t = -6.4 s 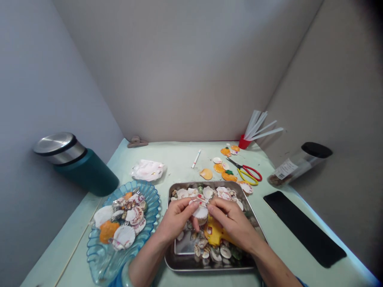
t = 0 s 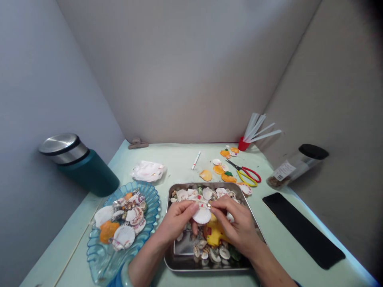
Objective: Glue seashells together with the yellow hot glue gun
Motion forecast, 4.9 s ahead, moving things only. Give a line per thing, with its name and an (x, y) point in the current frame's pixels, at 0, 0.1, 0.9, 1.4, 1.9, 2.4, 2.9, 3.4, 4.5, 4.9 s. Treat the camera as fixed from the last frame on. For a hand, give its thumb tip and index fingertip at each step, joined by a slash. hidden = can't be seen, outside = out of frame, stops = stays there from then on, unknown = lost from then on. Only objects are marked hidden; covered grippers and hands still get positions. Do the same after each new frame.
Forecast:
left hand: (199, 204)/(201, 221) (198, 204)/(201, 220) (198, 204)/(200, 219) (199, 204)/(200, 218) (198, 203)/(200, 216) (197, 203)/(200, 217) (197, 204)/(200, 218) (197, 201)/(199, 208) (197, 204)/(201, 210) (194, 205)/(197, 211)

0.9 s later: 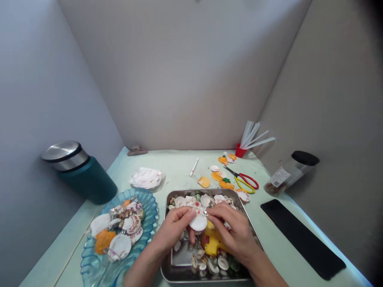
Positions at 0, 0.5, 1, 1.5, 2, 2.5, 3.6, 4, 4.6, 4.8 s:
left hand: (195, 211)/(198, 227) (196, 210)/(198, 226) (195, 210)/(198, 224) (194, 210)/(198, 224) (195, 211)/(197, 226) (194, 207)/(197, 215) (194, 211)/(198, 217) (192, 212)/(195, 219) (189, 212)/(189, 226) (189, 213)/(188, 227)

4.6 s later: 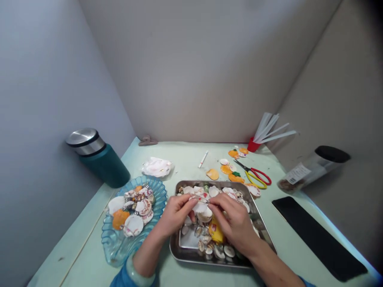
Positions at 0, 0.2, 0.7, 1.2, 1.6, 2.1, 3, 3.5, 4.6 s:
left hand: (196, 200)/(196, 213) (196, 200)/(195, 213) (198, 203)/(192, 217) (198, 205)/(203, 206) (197, 206)/(196, 220) (197, 204)/(195, 221) (200, 208)/(201, 210) (200, 207)/(196, 214) (200, 207)/(201, 209)

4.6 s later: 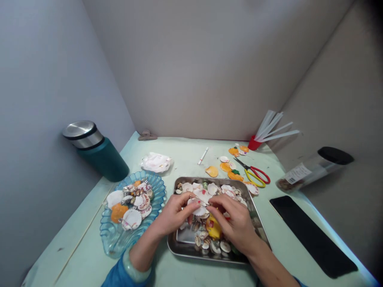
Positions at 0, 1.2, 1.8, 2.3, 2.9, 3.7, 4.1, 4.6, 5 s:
white scallop shell piece: (199, 209) (201, 213) (200, 208) (201, 209) (199, 207) (200, 211) (202, 215) (202, 214) (203, 217)
left hand: (199, 204)/(200, 206) (202, 206)/(195, 223) (198, 202)/(197, 210) (200, 205)/(199, 209) (199, 201)/(196, 209) (201, 206)/(197, 213) (202, 210)/(202, 217) (203, 208)/(203, 215) (203, 211)/(201, 220)
right hand: (212, 209)/(210, 206) (213, 212)/(214, 217) (209, 212)/(211, 208) (210, 211)/(204, 201) (212, 209)/(205, 195) (210, 208)/(206, 199) (209, 212)/(207, 214) (209, 209)/(205, 209) (209, 211)/(208, 214)

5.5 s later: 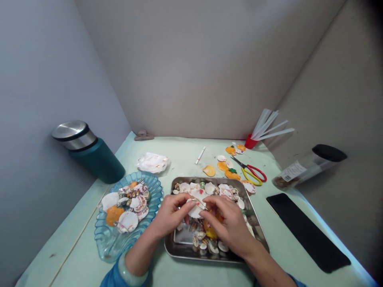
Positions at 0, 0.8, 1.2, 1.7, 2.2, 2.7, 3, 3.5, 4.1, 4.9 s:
yellow hot glue gun: (210, 226) (210, 226) (210, 226) (232, 216) (230, 209) (232, 199) stops
left hand: (195, 203)/(196, 211) (196, 206)/(194, 213) (193, 200)/(194, 202) (193, 200)/(194, 197) (193, 200)/(195, 198) (193, 202)/(195, 201) (194, 203)/(195, 207) (194, 203)/(193, 208) (195, 204)/(197, 202) (193, 201)/(197, 203)
right hand: (204, 212)/(205, 205) (203, 213)/(203, 213) (225, 228)/(230, 219) (241, 223)/(246, 222) (236, 216)/(239, 208) (199, 204)/(202, 209) (199, 206)/(201, 211) (200, 210)/(196, 207) (201, 206)/(198, 200) (201, 203)/(201, 207)

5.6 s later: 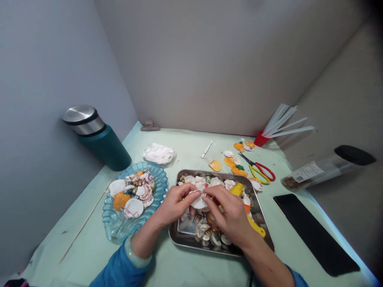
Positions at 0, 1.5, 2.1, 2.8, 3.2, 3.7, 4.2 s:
right hand: (208, 199)/(204, 194) (210, 198)/(206, 194) (207, 199)/(208, 205) (206, 202)/(211, 213) (206, 202)/(209, 212) (205, 202)/(210, 213) (205, 200)/(213, 213)

